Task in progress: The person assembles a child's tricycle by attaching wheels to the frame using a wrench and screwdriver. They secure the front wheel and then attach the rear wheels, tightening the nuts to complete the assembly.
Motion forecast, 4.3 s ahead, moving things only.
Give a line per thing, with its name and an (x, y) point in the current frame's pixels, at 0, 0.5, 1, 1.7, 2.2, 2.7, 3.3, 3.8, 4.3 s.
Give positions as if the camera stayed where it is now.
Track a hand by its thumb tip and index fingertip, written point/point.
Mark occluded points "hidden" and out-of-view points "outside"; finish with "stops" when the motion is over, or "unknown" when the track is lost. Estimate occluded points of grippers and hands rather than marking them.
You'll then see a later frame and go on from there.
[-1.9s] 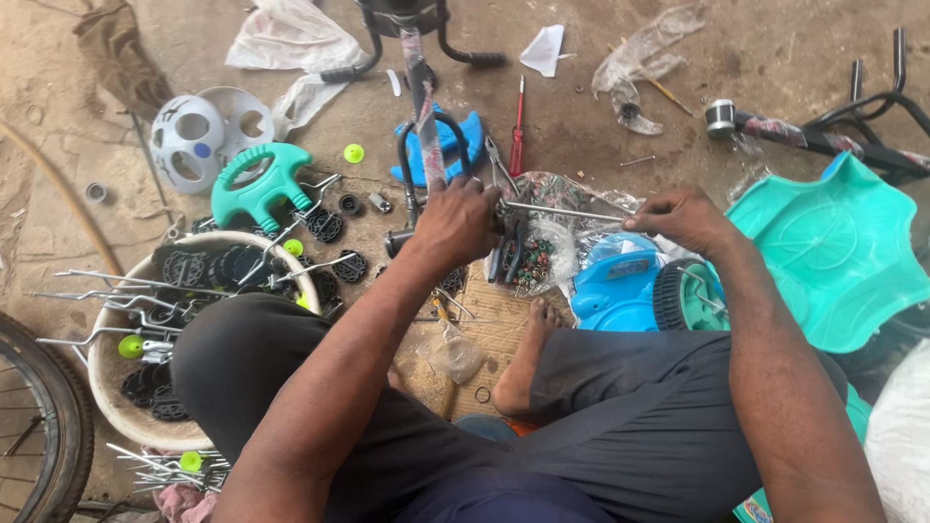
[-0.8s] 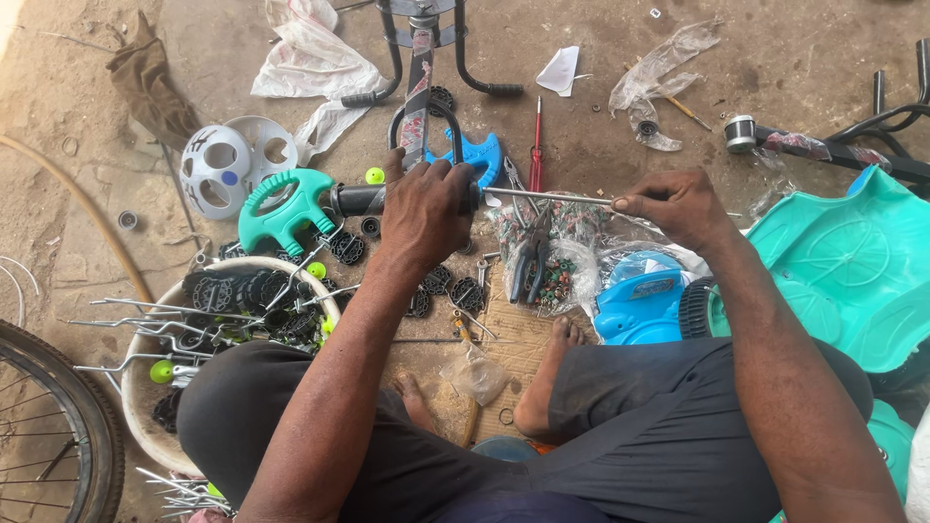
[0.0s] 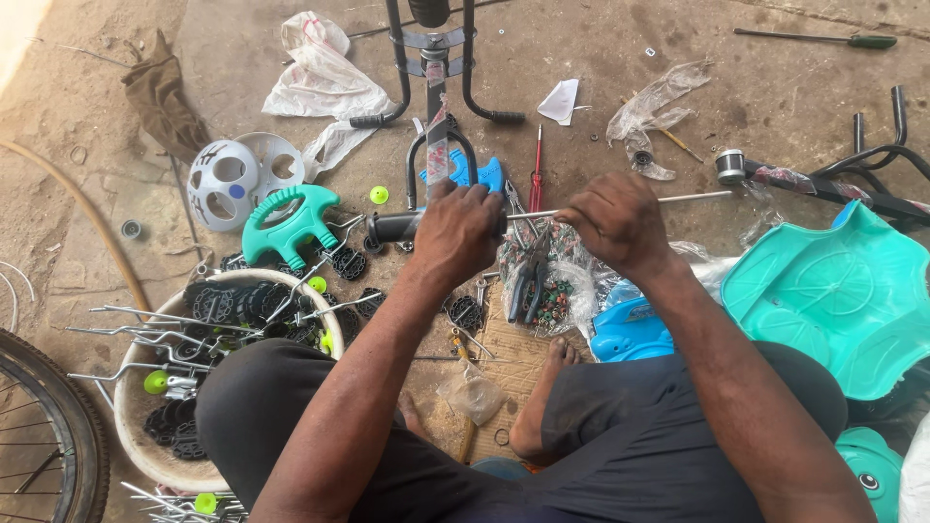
black tricycle frame with front wheel: (436, 99) (422, 114) (414, 97) (422, 90) (428, 89) (424, 92) (422, 86) (461, 108) (502, 119)
long steel axle rod: (610, 205) (571, 201) (562, 188) (538, 170) (540, 165) (538, 167) (532, 165) (605, 121) (739, 61)
left hand: (493, 222)/(493, 212) (363, 171)/(354, 175) (350, 174)/(347, 181) (354, 172)/(353, 177) (363, 174)/(359, 179) (366, 175)/(360, 179) (376, 183)/(341, 170) (490, 182)/(488, 168) (636, 175)/(608, 157)
right hand: (561, 215)/(579, 214) (517, 209)/(514, 195) (505, 193)/(500, 177) (544, 179)/(547, 169) (550, 166)/(552, 164) (544, 174)/(548, 163) (543, 176)/(544, 169) (617, 130)/(621, 110) (747, 72)/(733, 40)

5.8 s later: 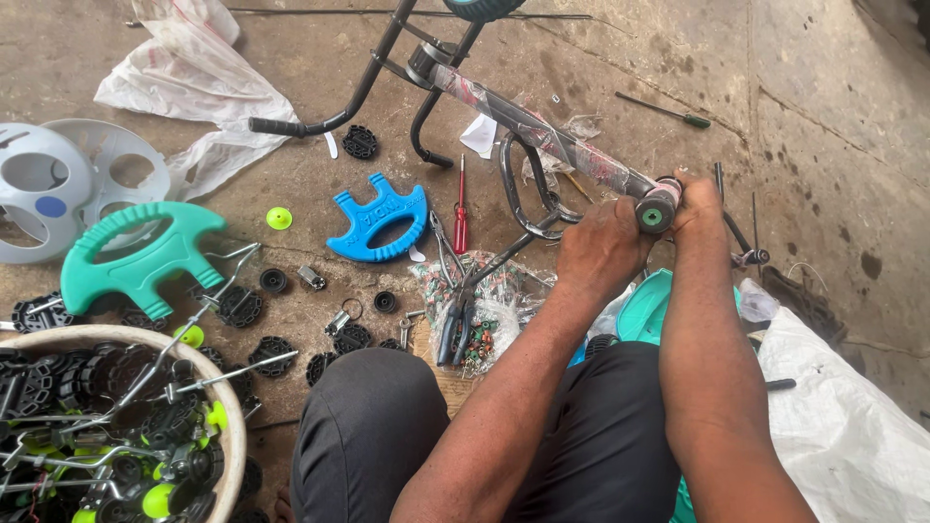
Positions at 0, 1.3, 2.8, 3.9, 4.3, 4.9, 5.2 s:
black tricycle frame with front wheel: (501, 110) (512, 107) (513, 106) (550, 101) (531, 91) (520, 99) (521, 102)
left hand: (662, 230)/(628, 213) (667, 234)/(637, 219) (666, 231)/(639, 218) (646, 262)/(637, 210) (663, 261)/(641, 232) (661, 241)/(649, 212) (660, 237)/(651, 204)
right hand: (678, 163)/(661, 168) (687, 176)/(678, 183) (689, 184)/(677, 187) (645, 247)/(637, 243) (664, 214)/(651, 223) (673, 230)/(661, 231) (672, 227)/(657, 228)

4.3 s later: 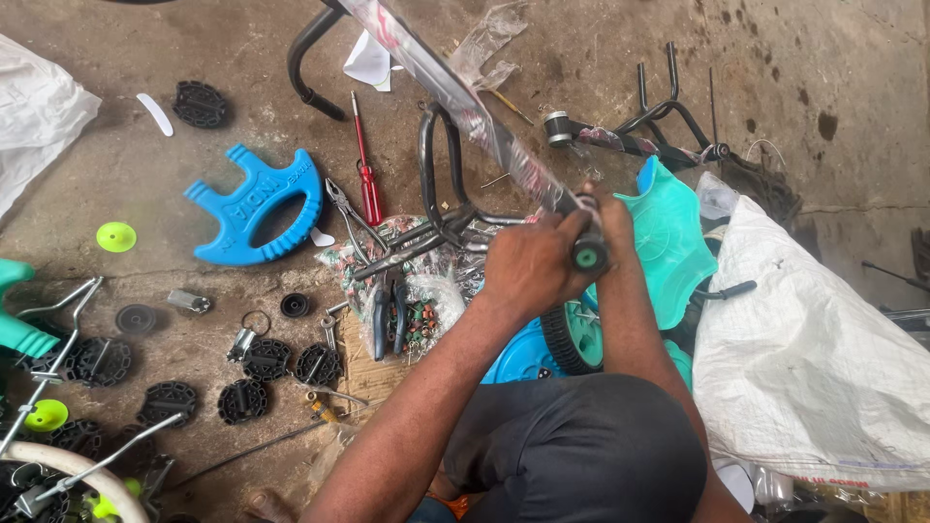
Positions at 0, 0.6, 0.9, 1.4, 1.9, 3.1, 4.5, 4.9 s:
black tricycle frame with front wheel: (421, 61) (409, 72) (410, 77) (408, 78) (411, 78) (416, 75) (412, 73) (407, 72)
left hand: (605, 268)/(577, 232) (602, 247)/(585, 210) (601, 243)/(586, 201) (601, 247)/(579, 209) (601, 250)/(579, 208) (604, 255)/(583, 210) (600, 249)/(584, 206) (602, 251)/(585, 202)
right hand: (593, 183)/(580, 194) (604, 199)/(591, 201) (604, 200)/(588, 203) (599, 188)/(579, 194) (592, 187)/(573, 192) (588, 195)/(572, 200) (590, 198)/(582, 203) (601, 186)/(595, 171)

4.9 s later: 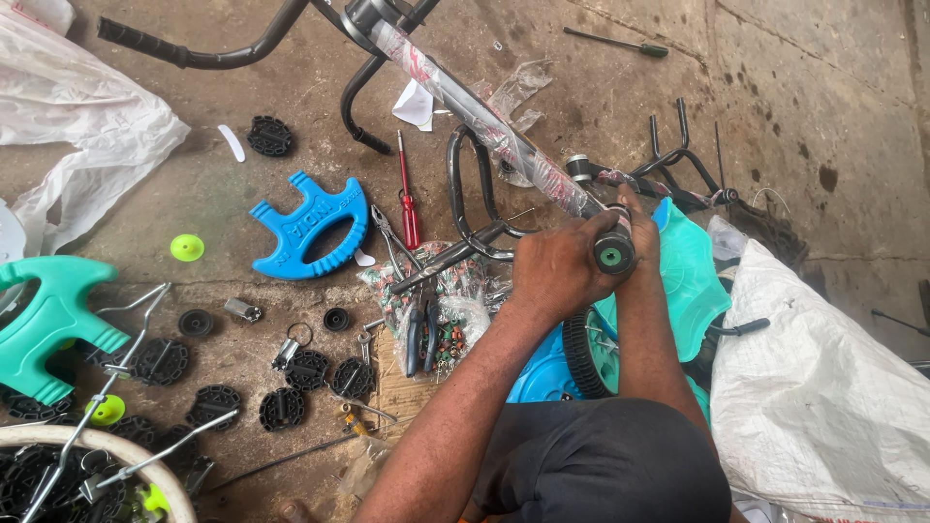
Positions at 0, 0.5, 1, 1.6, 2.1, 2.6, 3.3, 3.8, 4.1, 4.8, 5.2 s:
black tricycle frame with front wheel: (443, 87) (444, 86) (448, 88) (450, 86) (455, 80) (465, 79) (462, 83) (462, 89) stops
left hand: (631, 262)/(614, 214) (630, 264)/(610, 222) (628, 264)/(608, 221) (622, 266)/(609, 224) (624, 259)/(607, 221) (624, 268)/(610, 226) stops
right hand: (624, 199)/(618, 183) (620, 192)/(613, 189) (620, 195)/(613, 190) (617, 201)/(609, 198) (615, 203)/(608, 197) (604, 214)/(590, 211) (607, 211)/(598, 209) stops

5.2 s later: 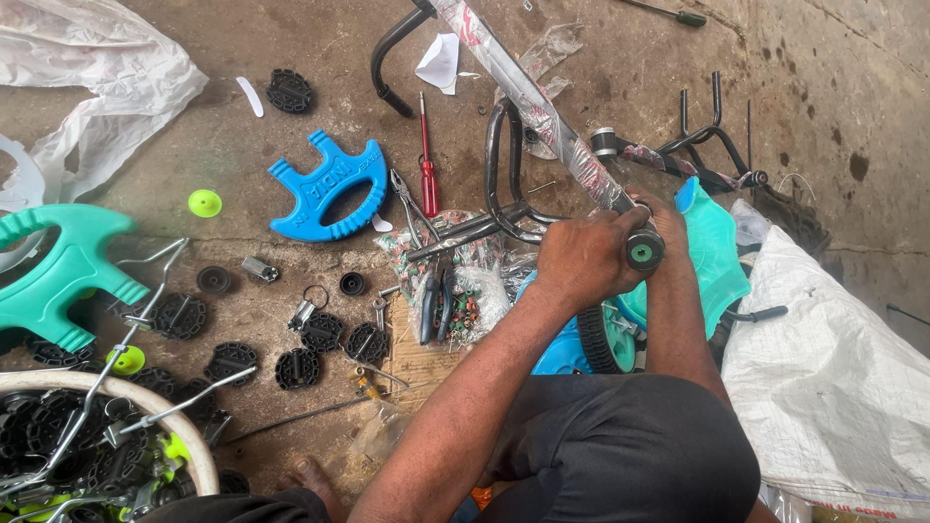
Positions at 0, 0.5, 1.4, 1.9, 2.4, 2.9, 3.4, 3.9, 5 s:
black tricycle frame with front wheel: (496, 61) (497, 63) (491, 67) (447, 59) (277, 135) (267, 116) (301, 126) (306, 117) (326, 178)
long steel axle rod: hidden hidden hidden (553, 182) (335, 297) (355, 273) (339, 276) (330, 311) (366, 308)
left hand: (657, 256)/(640, 212) (654, 259)/(638, 217) (651, 259)/(638, 213) (585, 219)/(543, 175) (225, 288)/(230, 275) (212, 253)/(237, 285) (314, 353)/(262, 345) (360, 332)/(320, 289) (450, 323)/(434, 254)
right hand: (639, 194)/(634, 188) (637, 197)/(629, 189) (633, 194)/(626, 192) (602, 193)/(591, 174) (439, 292)/(429, 287) (403, 259)/(403, 273) (437, 267)/(435, 250) (443, 295)/(430, 274) (465, 341)/(459, 332)

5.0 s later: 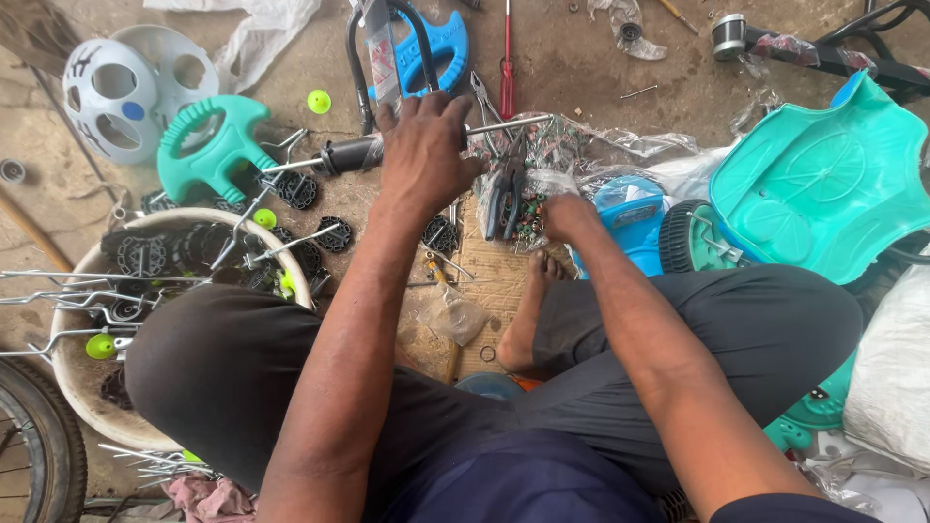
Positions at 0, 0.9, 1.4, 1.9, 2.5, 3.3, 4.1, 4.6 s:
black tricycle frame with front wheel: (376, 29) (378, 5) (374, 7) (369, 10) (374, 19) (374, 13) outside outside
left hand: (483, 166)/(467, 98) (481, 134)/(483, 132) (477, 133)/(477, 136) (475, 134)/(473, 132) (501, 138)/(499, 130) (471, 141)/(475, 139) (482, 147)/(490, 93) (607, 114)/(628, 77)
right hand: (554, 228)/(550, 219) (578, 100)/(571, 98) (564, 111)/(563, 103) (556, 103)/(520, 135) (530, 217)/(527, 211) (563, 121)/(571, 96) (594, 79)/(592, 67) (704, 36)/(700, 26)

